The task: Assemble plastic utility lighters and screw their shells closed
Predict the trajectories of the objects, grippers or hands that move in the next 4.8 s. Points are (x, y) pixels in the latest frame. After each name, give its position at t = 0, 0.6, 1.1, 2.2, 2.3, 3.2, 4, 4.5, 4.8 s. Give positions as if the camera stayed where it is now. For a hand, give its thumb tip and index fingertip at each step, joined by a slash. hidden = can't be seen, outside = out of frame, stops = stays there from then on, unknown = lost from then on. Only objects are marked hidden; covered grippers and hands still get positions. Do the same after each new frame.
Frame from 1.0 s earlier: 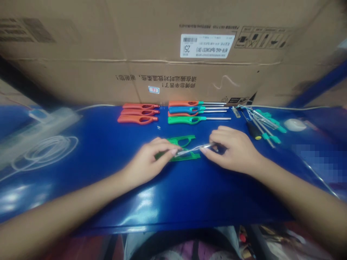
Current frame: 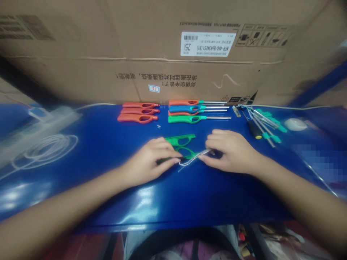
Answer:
metal nozzle tube with teal collar and wires: (207, 152) (205, 156) (206, 151) (201, 156) (201, 156) (200, 158) (200, 158) (200, 157) (205, 156)
left hand: (179, 161)/(185, 158) (176, 157)/(180, 154) (174, 155)/(178, 152) (173, 155)/(178, 151) (173, 155)/(178, 151) (174, 155)/(179, 152) (176, 157)/(181, 153) stops
right hand: (199, 157)/(215, 156) (198, 162)/(211, 160) (198, 155)/(209, 153) (202, 155)/(205, 158) (201, 155)/(205, 158) (201, 160)/(210, 163) (200, 157)/(202, 160) (199, 155)/(204, 160) (199, 161)/(193, 153)

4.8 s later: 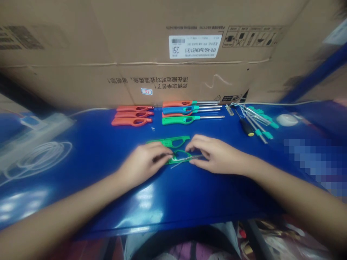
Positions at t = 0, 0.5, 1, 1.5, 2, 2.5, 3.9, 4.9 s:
metal nozzle tube with teal collar and wires: (198, 156) (208, 156) (207, 155) (207, 155) (207, 155) (207, 155) (207, 154) (211, 153)
left hand: (171, 157)/(175, 155) (172, 158)/(174, 157) (172, 158)/(174, 156) (172, 157)/(173, 155) (170, 159)/(174, 157) (168, 158)/(171, 158) (167, 166)/(169, 159) (172, 169)/(180, 158)
right hand: (193, 161)/(187, 154) (187, 162)/(185, 162) (187, 163)/(186, 165) (189, 161)/(193, 162) (191, 161)/(184, 162) (190, 161)/(182, 162) (186, 168)/(183, 162) (192, 157)/(189, 159)

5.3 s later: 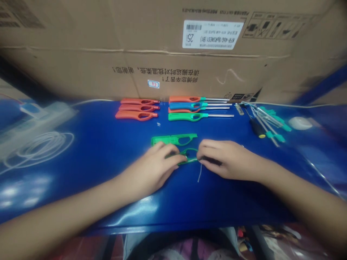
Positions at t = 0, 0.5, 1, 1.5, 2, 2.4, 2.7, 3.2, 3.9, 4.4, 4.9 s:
teal plastic trigger: hidden hidden hidden hidden hidden hidden hidden hidden (252, 107) (210, 142) (206, 142)
left hand: (177, 165)/(187, 161) (178, 165)/(187, 161) (178, 165)/(186, 162) (177, 166)/(187, 162) (176, 168)/(187, 162) (171, 167)/(183, 161) (168, 167)/(180, 161) (170, 164)/(182, 159) (170, 164)/(182, 160) (175, 163)/(183, 159) (175, 164)/(183, 159)
right hand: (203, 161)/(200, 162) (201, 161)/(199, 161) (201, 161)/(200, 161) (198, 157)/(197, 159) (195, 156)/(194, 161) (228, 119)/(221, 116) (241, 119)/(236, 109) (258, 115)/(260, 109) (244, 109)/(242, 106) (204, 147)/(206, 144) (211, 142)/(212, 143)

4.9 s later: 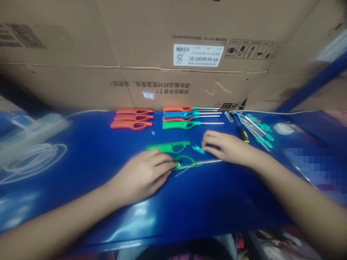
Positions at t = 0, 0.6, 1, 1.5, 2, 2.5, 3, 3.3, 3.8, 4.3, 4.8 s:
metal nozzle tube with teal collar and wires: (211, 162) (211, 162) (211, 162) (209, 162) (212, 163) (211, 163) (211, 163) (211, 163) (220, 160) stops
green lighter shell half: (179, 164) (179, 164) (179, 163) (176, 167) (174, 169) (174, 169) (174, 170) (178, 169) (182, 166) (181, 167) (178, 168)
teal plastic trigger: (199, 149) (200, 146) (198, 149) (185, 163) (183, 166) stops
left hand: (169, 172)/(177, 167) (169, 172)/(178, 166) (169, 172)/(178, 167) (175, 172)/(180, 164) (176, 173)/(181, 166) (176, 173)/(180, 166) (176, 173)/(179, 165) (176, 174)/(184, 165) (175, 175)/(182, 165) (172, 175)/(182, 167) (171, 176)/(182, 167)
right hand: (204, 149)/(205, 150) (201, 144)/(201, 147) (201, 153)/(206, 150) (194, 163)/(193, 166) (190, 168)/(193, 171) (192, 169)/(194, 171) (191, 170)/(193, 171) (192, 169)/(192, 170) (199, 153)/(195, 154) (239, 120)/(235, 118) (230, 125)/(228, 123)

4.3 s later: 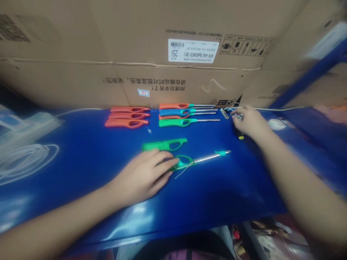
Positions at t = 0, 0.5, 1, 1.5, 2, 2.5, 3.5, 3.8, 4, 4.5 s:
small clear gas tank: (224, 113) (224, 119) (222, 122) (224, 118) (189, 140) (189, 140) (160, 160) (160, 157) (156, 156) (163, 160)
left hand: (169, 172)/(179, 164) (168, 173)/(179, 164) (166, 171)/(172, 163) (166, 169)/(173, 160) (166, 168)/(173, 160) (167, 168)/(173, 160) (171, 167)/(177, 162) (170, 161)/(170, 161) (166, 159)/(169, 154) (169, 158)/(173, 164)
right hand: (234, 117)/(231, 114) (226, 122)/(223, 120) (227, 124)/(224, 122) (227, 123)/(225, 124) (207, 128)/(201, 127) (202, 132)/(193, 123) (180, 169)/(174, 164) (184, 171)/(181, 169) (186, 174)/(182, 172) (187, 168)/(182, 169)

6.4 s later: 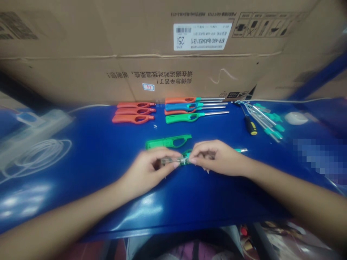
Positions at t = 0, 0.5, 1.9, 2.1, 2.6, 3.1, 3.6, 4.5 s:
right hand: (189, 162)/(191, 165) (189, 161)/(190, 164) (188, 155)/(192, 156) (188, 155)/(193, 157) (186, 155)/(194, 158) (188, 153)/(193, 158) stops

